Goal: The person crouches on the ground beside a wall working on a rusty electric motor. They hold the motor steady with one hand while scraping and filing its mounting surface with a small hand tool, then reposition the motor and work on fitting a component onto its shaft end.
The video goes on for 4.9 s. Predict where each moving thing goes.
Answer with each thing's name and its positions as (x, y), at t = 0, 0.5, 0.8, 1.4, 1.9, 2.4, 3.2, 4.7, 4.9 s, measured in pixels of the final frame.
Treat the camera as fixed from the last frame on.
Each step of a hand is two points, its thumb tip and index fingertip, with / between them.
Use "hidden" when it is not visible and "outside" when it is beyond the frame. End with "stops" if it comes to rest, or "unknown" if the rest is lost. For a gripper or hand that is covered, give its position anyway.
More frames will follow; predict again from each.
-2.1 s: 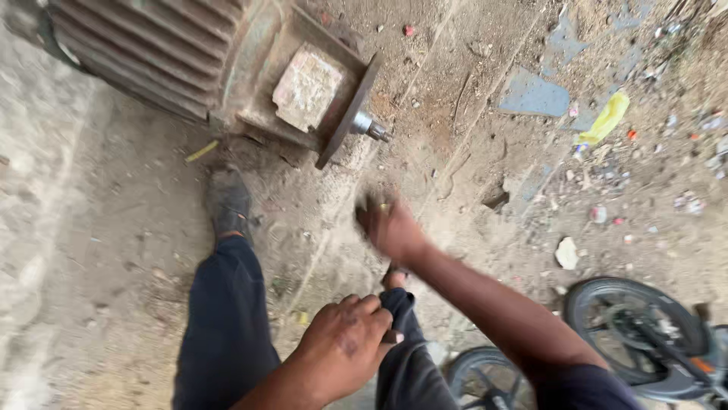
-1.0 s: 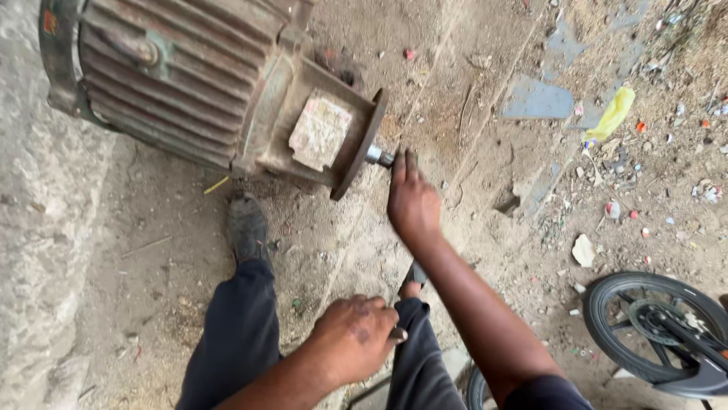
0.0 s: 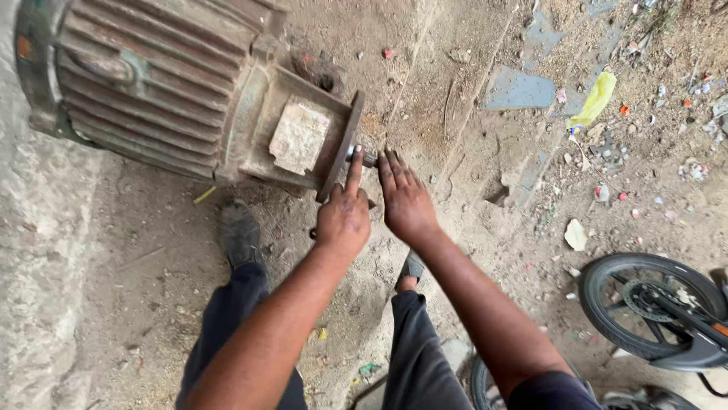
flat dark metal blade: (339, 221) (329, 225) (328, 226) (336, 217) (390, 234) (428, 247) (413, 200) (415, 162) (414, 160)
thin crumpled yellow strip: hidden hidden hidden (389, 216) (392, 218) (228, 231) stops
left hand: (356, 205)/(353, 196) (350, 211)/(349, 190) (356, 208)/(352, 193) (353, 204)/(352, 195) (392, 237)/(389, 229) (419, 250)/(418, 236) (399, 221)/(389, 217) (372, 168)/(365, 165) (374, 160)/(368, 158)
right hand: (392, 189)/(384, 149) (395, 192)/(390, 153) (387, 188)/(389, 152) (408, 224)/(400, 215) (413, 230)/(405, 224) (431, 260)/(432, 247) (436, 194)/(428, 189) (417, 168)/(412, 160) (414, 168)/(410, 158)

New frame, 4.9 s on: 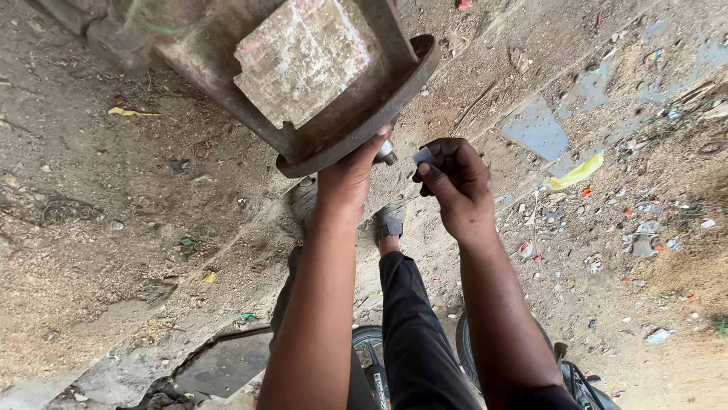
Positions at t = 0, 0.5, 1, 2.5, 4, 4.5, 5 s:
flat dark metal blade: (429, 158) (414, 150) (412, 152) (423, 147) (413, 137) stops
left hand: (384, 132)/(375, 121) (361, 127)/(364, 114) (359, 121)/(365, 108) (352, 128)/(352, 111) (356, 130)/(369, 119) stops
right hand: (424, 167)/(427, 153) (406, 158)/(420, 149) (402, 158)/(419, 144) (417, 157)/(423, 139) (407, 144)/(409, 131) (409, 153)/(411, 140) (409, 147)/(412, 140)

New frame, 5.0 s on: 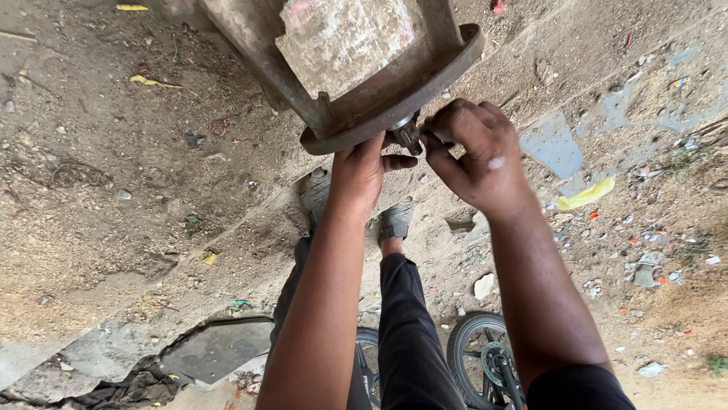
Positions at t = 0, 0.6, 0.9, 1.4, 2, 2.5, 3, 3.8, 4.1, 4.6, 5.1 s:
flat dark metal blade: (437, 134) (436, 131) (437, 128) (452, 130) (443, 135) (438, 137) (442, 142) (452, 176) (441, 182) (429, 161) (428, 166)
left hand: (380, 120)/(394, 111) (381, 119)/(395, 111) (380, 117)/(394, 109) (378, 118)/(392, 110) (384, 120)/(403, 117) (390, 120)/(407, 118) (392, 119)/(409, 117) (404, 119)/(412, 117) (400, 119)/(411, 115) (398, 124)/(412, 123) (401, 127)/(416, 128)
right hand: (432, 143)/(438, 136) (430, 139)/(441, 134) (429, 139)/(441, 135) (442, 138)/(454, 129) (423, 134)/(434, 132) (435, 143)/(437, 134) (440, 147)/(444, 142) (445, 177)/(459, 171) (424, 187)/(439, 172) (413, 159)/(425, 149) (409, 159)/(423, 148)

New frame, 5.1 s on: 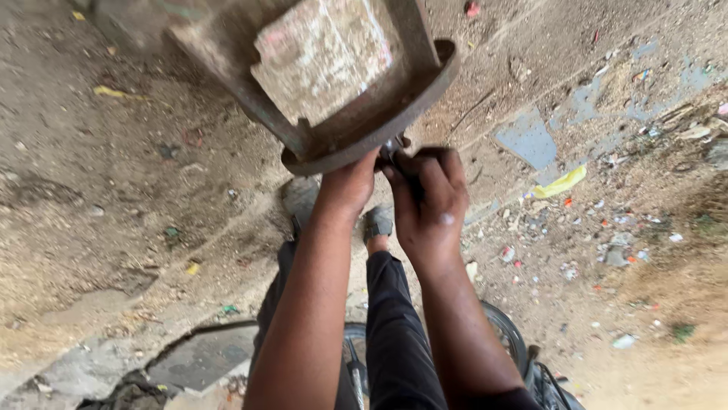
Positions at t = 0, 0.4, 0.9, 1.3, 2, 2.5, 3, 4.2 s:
flat dark metal blade: (407, 173) (431, 179) (428, 132) (426, 134) (425, 138) (428, 131) (432, 134) (433, 140)
left hand: (379, 132)/(394, 132) (383, 129)/(398, 131) (395, 126)/(398, 129) (395, 128)/(397, 127) (394, 126)/(398, 130) (394, 129)/(399, 133) (398, 126)/(403, 130) (363, 129)/(388, 118)
right hand: (389, 166)/(401, 155) (418, 169)/(426, 163) (422, 133)/(425, 117) (421, 139)/(416, 118) (422, 141)/(416, 127) (420, 144)/(413, 130) (426, 144)/(422, 132) (416, 146)/(427, 135)

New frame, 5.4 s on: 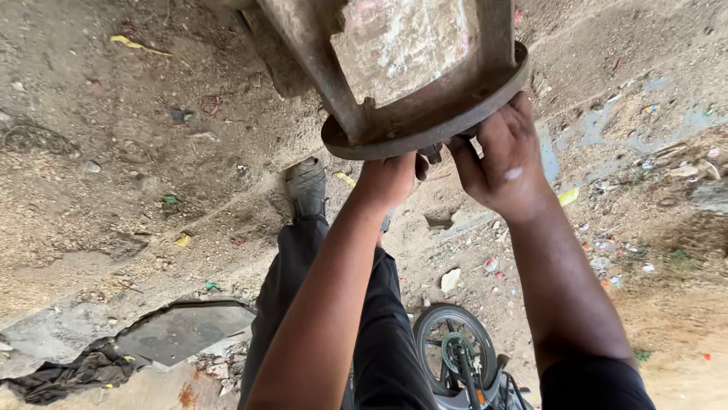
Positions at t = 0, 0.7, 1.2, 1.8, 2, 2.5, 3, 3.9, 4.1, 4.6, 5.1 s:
flat dark metal blade: (464, 137) (468, 139) (462, 140) (461, 140) (461, 137) (475, 129) (461, 142) (501, 151) (477, 142) (467, 206) (450, 176)
left hand: (415, 130)/(429, 144) (418, 133)/(431, 147) (416, 128)/(431, 145) (414, 130)/(429, 147) (414, 130)/(429, 145) (416, 128)/(434, 144) (415, 128)/(430, 150) (406, 133)/(421, 154) stops
right hand: (452, 136)/(453, 117) (453, 135)/(457, 112) (454, 139)/(450, 122) (455, 141)/(452, 126) (450, 139)/(451, 125) (456, 132)/(458, 111) (453, 140)/(448, 125) (482, 145)/(499, 137) (467, 151)/(481, 131) (484, 180)/(484, 161) (450, 184)/(461, 159)

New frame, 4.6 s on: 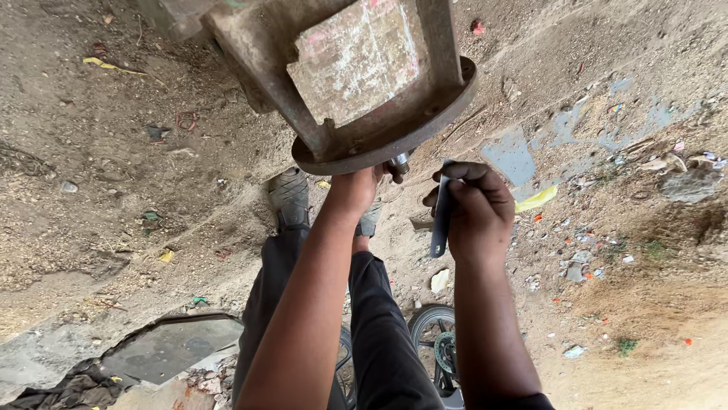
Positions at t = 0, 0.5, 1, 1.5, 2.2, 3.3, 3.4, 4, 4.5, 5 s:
flat dark metal blade: (441, 211) (421, 183) (435, 172) (428, 191) (413, 146) (429, 159) (412, 153) (404, 153) (398, 154) (393, 158)
left hand: (373, 142)/(394, 144) (378, 139)/(396, 146) (395, 146)/(411, 149) (400, 164)/(403, 147) (373, 143)/(382, 132) (344, 138)/(359, 131) (377, 154)/(372, 137) (341, 137)/(337, 150) (336, 130)/(344, 116) (355, 148)/(357, 130)
right hand: (455, 185)/(455, 167) (422, 191)/(431, 167) (422, 165)/(436, 159) (434, 167)/(444, 156) (409, 146)/(420, 140) (412, 162)/(426, 157) (408, 160)/(422, 150) (399, 164)/(412, 156) (399, 161)/(410, 154) (394, 169)/(404, 161)

